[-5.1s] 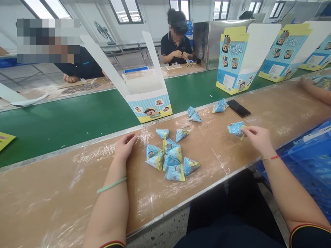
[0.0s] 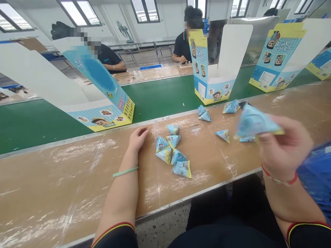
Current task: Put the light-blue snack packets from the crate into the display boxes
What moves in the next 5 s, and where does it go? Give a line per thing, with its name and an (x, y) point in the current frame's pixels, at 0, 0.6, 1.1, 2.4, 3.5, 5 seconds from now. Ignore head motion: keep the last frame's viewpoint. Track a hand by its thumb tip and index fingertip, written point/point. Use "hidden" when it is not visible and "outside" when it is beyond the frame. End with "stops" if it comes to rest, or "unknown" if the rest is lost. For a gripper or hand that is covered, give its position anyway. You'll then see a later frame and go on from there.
light-blue snack packet: (174, 141) (174, 141) (174, 141) (217, 131) hidden (221, 132)
light-blue snack packet: (178, 156) (178, 156) (178, 156) (178, 156) (222, 131) (215, 137)

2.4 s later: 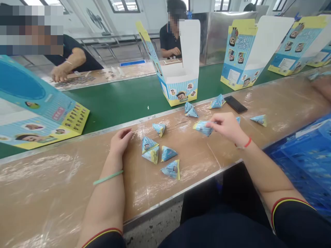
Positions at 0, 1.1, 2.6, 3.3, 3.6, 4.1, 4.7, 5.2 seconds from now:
light-blue snack packet: (168, 154) (206, 127) (201, 133) stops
light-blue snack packet: (159, 129) (159, 129) (158, 128) (175, 136) (175, 132) stops
light-blue snack packet: (172, 169) (172, 169) (172, 169) (172, 169) (159, 184) (173, 145) stops
light-blue snack packet: (152, 155) (152, 155) (152, 155) (152, 155) (152, 155) (152, 155) (133, 162) (154, 154)
right hand: (203, 124)/(211, 128) (205, 124)/(210, 128) (155, 133)/(160, 127) (176, 139)/(174, 130) (162, 194)/(158, 180) (170, 151)/(169, 138) (136, 162)/(140, 158) (151, 159)/(155, 152)

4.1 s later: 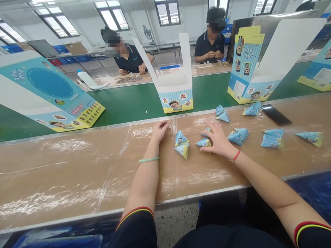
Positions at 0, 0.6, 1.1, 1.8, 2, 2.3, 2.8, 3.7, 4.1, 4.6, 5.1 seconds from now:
light-blue snack packet: (183, 149) (177, 150) (186, 148) (193, 149) (179, 165) (183, 179) (183, 179) (178, 168) (181, 166) (213, 67) hidden
light-blue snack packet: (180, 138) (180, 138) (180, 138) (180, 138) (180, 138) (178, 138) (180, 140) (181, 151) (181, 154) (218, 60) hidden
blue and yellow display box: (174, 88) (174, 88) (174, 88) (174, 88) (174, 88) (174, 88) (174, 88) (120, 92) (123, 95) (124, 89) (131, 92)
left hand: (169, 125)/(168, 123) (170, 125)/(170, 123) (170, 125)/(170, 123) (169, 125)/(170, 123) (170, 125)/(169, 123) (170, 125)/(170, 123) (169, 125)/(169, 123) (149, 115)/(150, 112) (149, 121)/(150, 118) (137, 107)/(125, 95) (146, 104)/(131, 95)
right hand: (200, 148)/(201, 136) (186, 149)/(185, 147) (185, 151)/(189, 146) (191, 150)/(188, 144) (181, 165)/(181, 159) (179, 134)/(174, 135) (180, 138)/(183, 137) (178, 174)/(168, 161) (184, 171)/(175, 160) (207, 71)/(220, 49) (252, 115)/(250, 107)

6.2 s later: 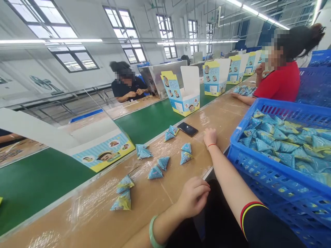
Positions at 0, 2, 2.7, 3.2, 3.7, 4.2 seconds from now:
light-blue snack packet: hidden (186, 156) (184, 159) (208, 140) hidden hidden
left hand: (205, 192)/(210, 193) (181, 154)/(191, 147) (190, 165)/(189, 149) (203, 148)/(196, 130) (206, 141)/(205, 134) (206, 135)/(206, 131)
right hand: (205, 134)/(205, 133) (184, 174)/(171, 150) (201, 156)/(191, 136) (201, 140)/(200, 138) (211, 127)/(215, 130) (214, 125)/(217, 127)

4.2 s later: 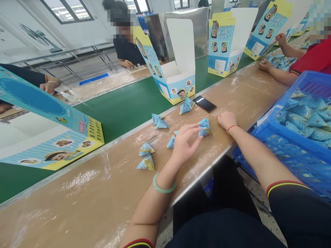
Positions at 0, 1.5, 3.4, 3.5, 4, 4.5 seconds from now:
pair of light-blue snack packets: (159, 122) (159, 122) (175, 115) (175, 115) (173, 117) (169, 117)
left hand: (201, 136)/(202, 131) (215, 117)/(216, 113) (182, 114)/(177, 107) (182, 114)/(177, 107) (174, 118)/(172, 111) (170, 119)/(169, 111)
right hand: (217, 115)/(221, 118) (231, 111)/(231, 110) (229, 106)/(231, 101) (229, 106)/(230, 102) (232, 107)/(232, 102) (231, 98)/(231, 103)

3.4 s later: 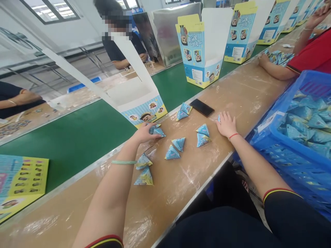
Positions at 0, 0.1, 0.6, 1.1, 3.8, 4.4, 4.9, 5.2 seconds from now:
light-blue snack packet: (219, 118) (219, 119) (223, 119) (224, 114) hidden (220, 111) stops
pair of light-blue snack packets: (157, 131) (157, 131) (151, 136) (145, 136) hidden hidden hidden hidden
pair of light-blue snack packets: (184, 112) (184, 112) (184, 112) (184, 112) (184, 112) (184, 112) (186, 110) (187, 103)
blue and yellow display box: (139, 102) (139, 102) (139, 102) (139, 102) (32, 146) (45, 132) stops
left hand: (161, 135)/(156, 124) (161, 135)/(157, 125) (151, 141)/(150, 130) (145, 142)/(147, 130) (3, 154)/outside (96, 127)/(91, 119) (190, 113)/(190, 104) (192, 100)/(193, 93)
right hand: (217, 120)/(220, 113) (216, 120)/(219, 113) (219, 123)/(219, 115) (217, 113)/(218, 118) unknown

